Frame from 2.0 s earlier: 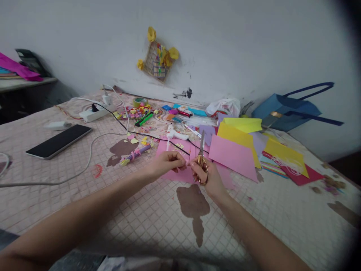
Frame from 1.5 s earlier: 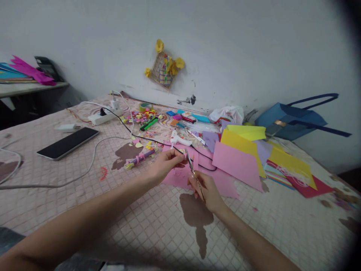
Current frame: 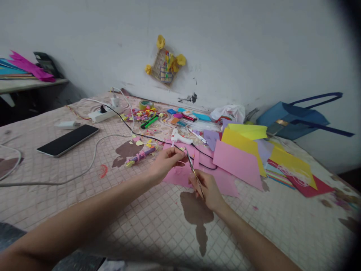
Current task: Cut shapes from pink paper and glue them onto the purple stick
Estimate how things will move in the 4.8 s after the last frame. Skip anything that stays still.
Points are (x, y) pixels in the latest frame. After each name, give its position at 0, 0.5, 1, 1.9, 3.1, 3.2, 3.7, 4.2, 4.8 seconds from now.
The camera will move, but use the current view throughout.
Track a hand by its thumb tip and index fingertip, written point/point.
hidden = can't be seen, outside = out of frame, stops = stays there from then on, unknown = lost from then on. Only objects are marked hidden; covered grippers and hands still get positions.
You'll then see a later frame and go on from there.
gold-handled scissors: (194, 172) (194, 172) (194, 172) (203, 163) (195, 171) stops
small pink paper piece: (186, 156) (186, 155) (185, 154) (190, 165) (187, 156) (187, 155) stops
left hand: (186, 154)/(183, 158) (186, 154)/(183, 158) (186, 152)/(183, 158) (189, 161)/(185, 164) (187, 156)/(184, 160) (186, 155)/(184, 158) stops
right hand: (190, 174)/(193, 185) (190, 173)/(194, 185) (190, 174)/(195, 185) (195, 167)/(194, 174) (191, 173)/(191, 184) stops

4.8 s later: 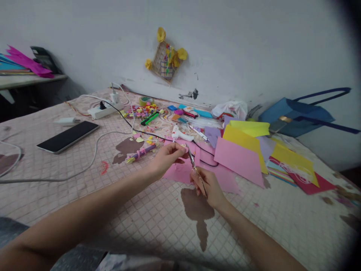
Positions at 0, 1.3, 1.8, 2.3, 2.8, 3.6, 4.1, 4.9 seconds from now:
gold-handled scissors: (195, 168) (207, 158) (207, 160) (203, 163) (205, 160) (196, 170) stops
small pink paper piece: (186, 149) (195, 167) (195, 169) (195, 168) (193, 167) (185, 152) stops
left hand: (187, 149)/(185, 154) (196, 169)/(192, 170) (196, 167)/(193, 169) (196, 169)/(194, 168) (195, 167)/(191, 166) (186, 152)/(182, 153) stops
right hand: (191, 171)/(192, 182) (197, 166)/(198, 171) (197, 166)/(201, 172) (196, 166)/(198, 173) (195, 167)/(195, 171) (190, 172)/(194, 183) stops

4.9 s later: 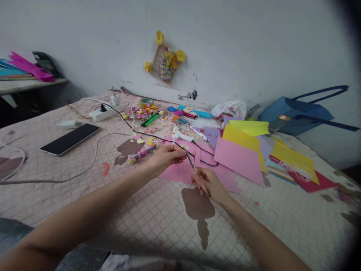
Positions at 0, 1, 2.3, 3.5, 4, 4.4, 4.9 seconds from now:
gold-handled scissors: (195, 170) (195, 170) (195, 170) (195, 170) (196, 167) (201, 161) (202, 162)
small pink paper piece: (185, 153) (185, 153) (185, 153) (185, 153) (187, 155) (192, 167) (192, 166)
left hand: (186, 152)/(183, 154) (186, 153)/(182, 154) (186, 153)/(183, 155) (186, 153)/(182, 154) (187, 154)/(183, 156) (193, 172)/(191, 167) (192, 168)/(190, 163)
right hand: (191, 172)/(194, 184) (190, 172)/(195, 183) (190, 171)/(195, 183) (190, 172)/(195, 183) (193, 168)/(194, 179) (193, 170)/(194, 171) (196, 172)/(196, 173)

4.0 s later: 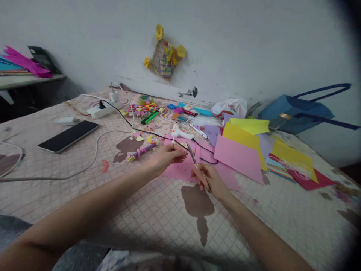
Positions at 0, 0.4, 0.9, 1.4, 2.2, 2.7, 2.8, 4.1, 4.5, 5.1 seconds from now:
gold-handled scissors: (196, 165) (201, 159) (201, 160) (206, 158) (197, 166) stops
small pink paper piece: (187, 153) (192, 164) (192, 164) (193, 164) (186, 149) stops
left hand: (187, 152)/(183, 153) (193, 170)/(191, 165) (191, 166)/(190, 160) (195, 165)/(191, 166) (187, 149)/(182, 152) stops
right hand: (193, 166)/(193, 177) (193, 168)/(194, 169) (195, 170)/(196, 171) (196, 166)/(197, 169) (192, 167)/(194, 179) stops

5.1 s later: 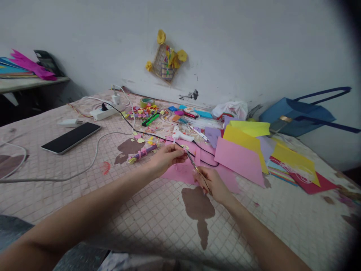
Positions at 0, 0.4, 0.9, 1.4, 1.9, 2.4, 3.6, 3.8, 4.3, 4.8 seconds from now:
small pink paper piece: (186, 151) (186, 151) (185, 150) (185, 150) (185, 150) (185, 150) (186, 150) (185, 150) (181, 153) (179, 156)
left hand: (185, 151)/(182, 153) (186, 151)/(183, 153) (186, 151)/(184, 153) (186, 152)/(183, 153) (186, 151)/(183, 152) (186, 152)/(182, 153) (186, 151)/(183, 152) (186, 151)/(183, 152) (182, 154)/(179, 153) (180, 158)/(177, 155)

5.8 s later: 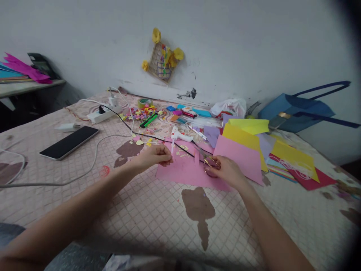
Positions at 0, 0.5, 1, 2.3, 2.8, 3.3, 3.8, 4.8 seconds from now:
left hand: (174, 158)/(171, 159) (175, 158)/(171, 160) (172, 156)/(172, 158) (173, 164)/(173, 167) (174, 163)/(174, 166) (173, 163)/(173, 166) (172, 162)/(173, 166) (165, 167)/(165, 170)
right hand: (209, 167)/(212, 163) (176, 162)/(172, 162) (176, 158)/(175, 161) (176, 164)/(176, 169) (176, 164)/(176, 169) (175, 164)/(176, 169) (176, 163)/(176, 166) (178, 162)/(175, 162)

